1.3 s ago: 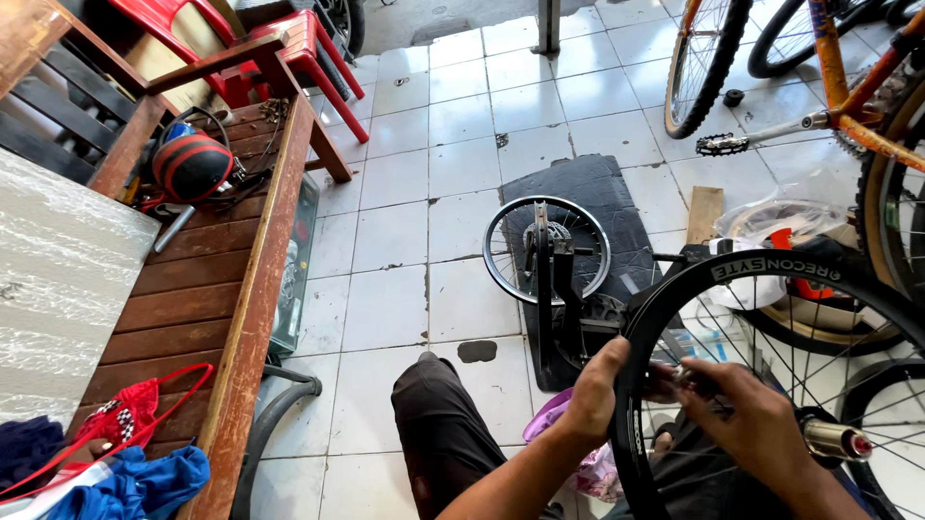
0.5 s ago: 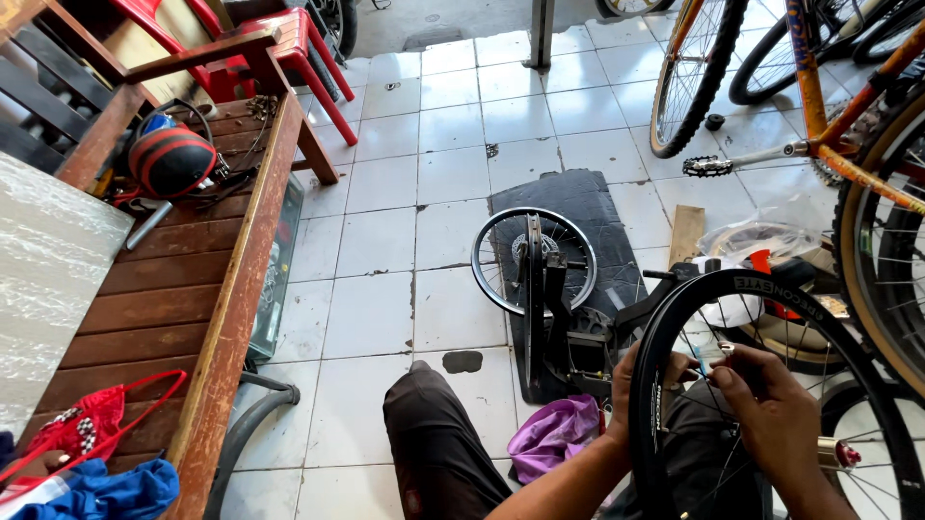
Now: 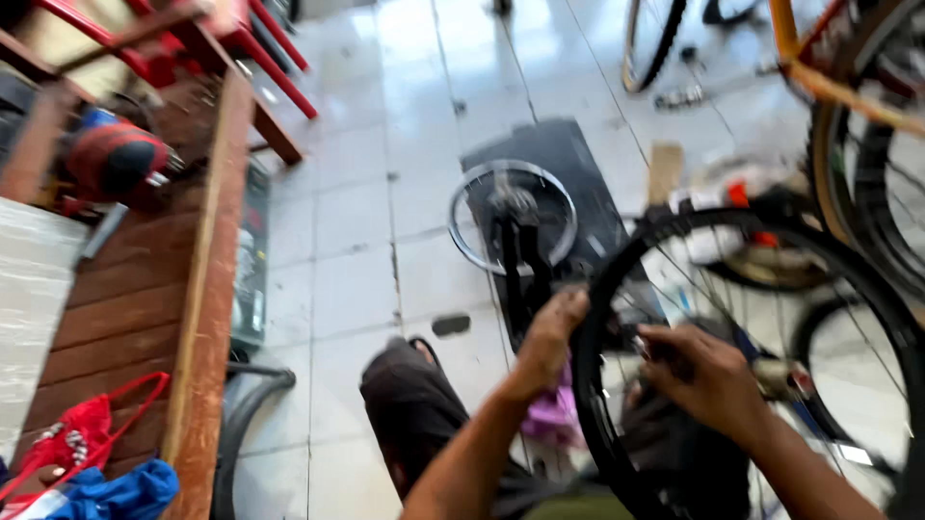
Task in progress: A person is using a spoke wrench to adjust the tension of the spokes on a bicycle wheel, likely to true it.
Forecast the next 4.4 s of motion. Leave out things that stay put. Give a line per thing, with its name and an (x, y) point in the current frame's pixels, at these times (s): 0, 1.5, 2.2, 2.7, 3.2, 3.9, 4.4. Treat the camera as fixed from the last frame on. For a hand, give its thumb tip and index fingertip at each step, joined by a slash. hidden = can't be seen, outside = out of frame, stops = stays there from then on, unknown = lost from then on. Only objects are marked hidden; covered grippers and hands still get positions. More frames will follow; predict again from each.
small metal spoke wrench: (642, 345) (613, 342) (613, 342) (619, 360) stops
left hand: (582, 294)/(600, 298) (602, 333)/(592, 324) (606, 337)/(600, 330) (613, 355)/(598, 338) (604, 352)/(598, 338) (614, 352)/(604, 341) (617, 359)/(605, 347)
right hand: (645, 368)/(642, 332) (612, 371)/(613, 340) (618, 348)/(609, 341) (626, 359)/(632, 378) (616, 395)/(617, 347) (618, 387)/(619, 351) (630, 362)/(628, 347)

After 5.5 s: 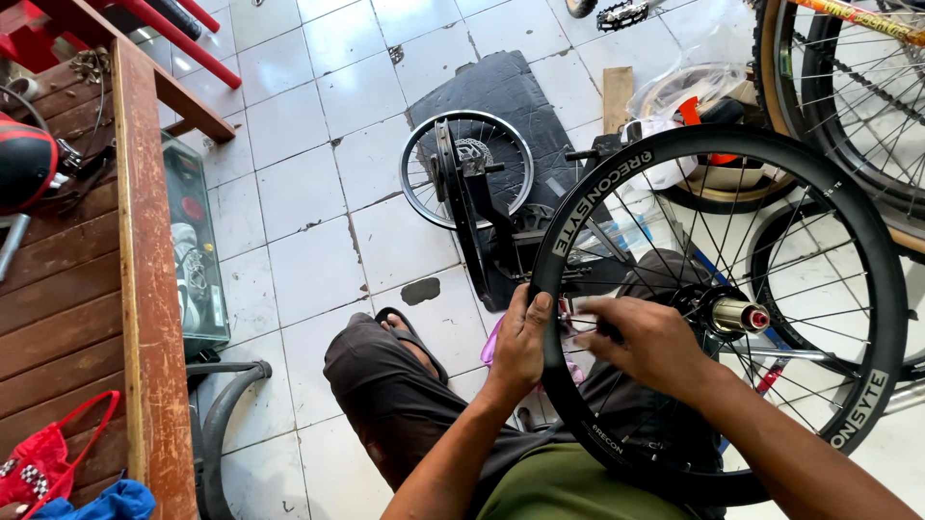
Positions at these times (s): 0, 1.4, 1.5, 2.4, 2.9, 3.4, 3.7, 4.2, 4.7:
black Reconsyte bicycle wheel: (718, 312) (700, 304) (698, 307) (695, 304) (696, 308) (708, 315) (707, 312) (710, 312) (703, 309)
small metal spoke wrench: (577, 318) (635, 243) (638, 239) (632, 244) (629, 254) (610, 261) (618, 256) (657, 245) (641, 243)
left hand: (548, 292)/(557, 299) (602, 261)/(605, 248) (605, 260)/(609, 248) (595, 260)/(593, 262) (613, 255)/(610, 254) (567, 287)/(574, 275) (568, 287)/(594, 268) (619, 251)/(623, 239) (624, 259)/(616, 262)
right hand: (578, 336)/(578, 307) (650, 243)/(651, 261) (653, 239)/(655, 258) (642, 246)/(648, 269) (638, 252)/(646, 268) (614, 268)/(625, 279) (623, 266)/(639, 285) (671, 249)/(659, 255) (651, 254)/(654, 276)

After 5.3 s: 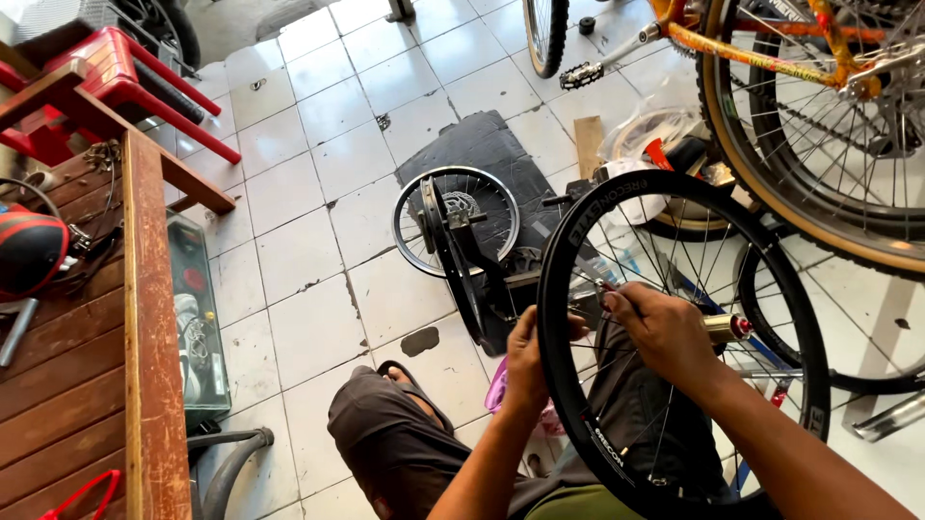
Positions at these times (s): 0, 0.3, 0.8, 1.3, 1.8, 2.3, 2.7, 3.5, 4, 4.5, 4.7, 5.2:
small metal spoke wrench: (603, 289) (575, 310) (583, 330) (558, 308) (556, 311) (557, 328) (557, 327) (564, 332) (567, 334) (565, 346) (566, 333) (564, 343)
left hand: (544, 313)/(562, 314) (512, 306)/(532, 299) (545, 283)/(547, 261) (543, 306)/(536, 281) (545, 308)/(536, 300) (543, 318)/(534, 309) (540, 318)/(542, 320) (540, 316)/(544, 323) (530, 317)/(531, 315) (531, 321)/(540, 321) (526, 324)/(528, 320) (534, 322)/(534, 315)
right hand: (609, 296)/(614, 308) (585, 318)/(597, 327) (589, 335)/(591, 332) (569, 316)/(562, 309) (566, 339)/(553, 319) (564, 357)/(555, 319) (564, 345)/(575, 340) (582, 343)/(579, 322) (583, 337)/(574, 320) (567, 355)/(573, 342) (582, 337)/(571, 321) (569, 347)/(573, 341)

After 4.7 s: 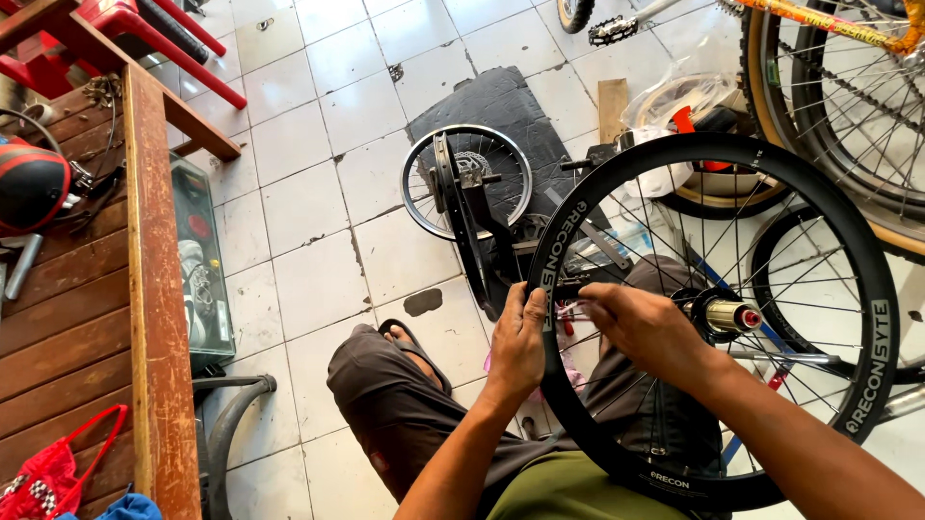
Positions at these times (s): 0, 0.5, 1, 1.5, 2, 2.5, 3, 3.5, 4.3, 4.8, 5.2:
black Reconsyte bicycle wheel: (714, 316) (713, 315) (699, 317) (700, 313) (711, 315) (709, 315) (702, 314) (703, 315) (692, 311) (694, 302) (700, 310)
small metal spoke wrench: (571, 305) (567, 314) (569, 311) (564, 302) (570, 307) (567, 312) (567, 309) (570, 302) (623, 218) (609, 215) (585, 245)
left hand: (531, 292)/(533, 289) (539, 291)/(539, 284) (533, 286)/(549, 294) (535, 284)/(547, 292) (535, 285)/(551, 297) (537, 288)/(548, 294) (528, 289)/(541, 295) (535, 282)/(546, 286) (624, 231)/(588, 219) (583, 235)/(588, 231) (542, 259)/(554, 261)
right hand: (587, 309)/(577, 292) (573, 318)/(577, 313) (571, 334)/(571, 306) (579, 333)/(569, 288) (584, 314)/(580, 294) (576, 311)/(578, 305) (574, 333)/(568, 300) (581, 314)/(576, 298) (640, 215)/(621, 226) (618, 213)/(602, 223) (599, 246)/(589, 235)

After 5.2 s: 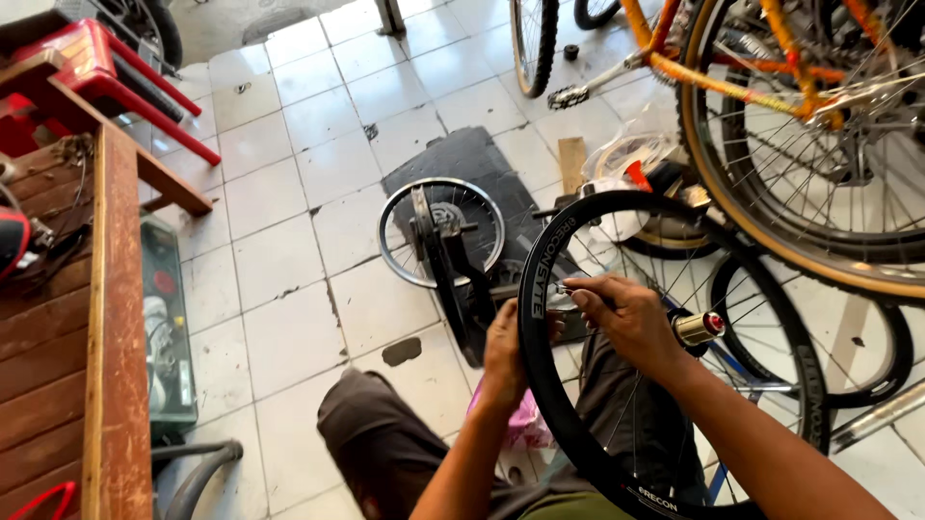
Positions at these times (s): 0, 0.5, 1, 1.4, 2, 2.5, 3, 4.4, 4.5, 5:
black Reconsyte bicycle wheel: (673, 344) (680, 368) (695, 359) (698, 349) (657, 353) (654, 353) (663, 355) (653, 359) stops
small metal spoke wrench: (565, 287) (553, 363) (566, 385) (587, 367) (549, 387) (546, 395) (547, 417) (545, 389) (542, 388) (543, 399)
left hand: (525, 302)/(537, 304) (529, 349)/(530, 338) (535, 364)/(531, 350) (578, 354)/(565, 345) (517, 364)/(528, 363) (513, 378)/(522, 374) (512, 395)/(517, 388) (532, 386)/(523, 378) (532, 389)/(523, 390) (529, 400)/(529, 391)
right hand: (578, 288)/(567, 278) (561, 372)/(556, 349) (572, 396)/(566, 379) (590, 385)/(580, 363) (564, 399)/(554, 391) (555, 407)/(545, 390) (551, 418)/(553, 407) (548, 406)/(544, 379) (549, 395)/(544, 381) (545, 407)/(553, 403)

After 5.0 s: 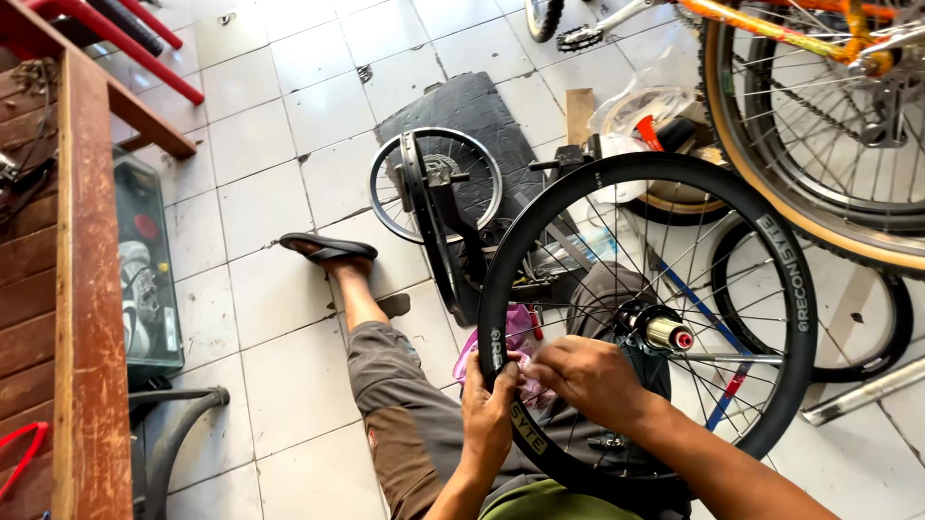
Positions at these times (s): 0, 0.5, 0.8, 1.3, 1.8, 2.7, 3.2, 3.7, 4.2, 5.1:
small metal spoke wrench: (526, 363) (531, 376) (535, 374) (531, 369) (535, 380) (534, 370) (534, 381) (529, 364) (531, 359) (534, 370)
left hand: (512, 364)/(513, 354) (492, 365)/(513, 357) (522, 371)/(517, 362) (514, 370)/(504, 365) (517, 370)/(514, 353) (496, 368)/(485, 352) (498, 370)/(511, 372) (492, 352)/(508, 348) (495, 354)/(509, 354) (493, 360)/(511, 360)
right hand: (528, 371)/(537, 368) (531, 382)/(548, 378) (539, 370)/(541, 361) (538, 384)/(530, 363) (537, 384)/(548, 377) (547, 372)/(543, 354) (535, 400)/(541, 379) (538, 386)/(526, 352) (543, 355)/(535, 348) (541, 364)/(540, 356)

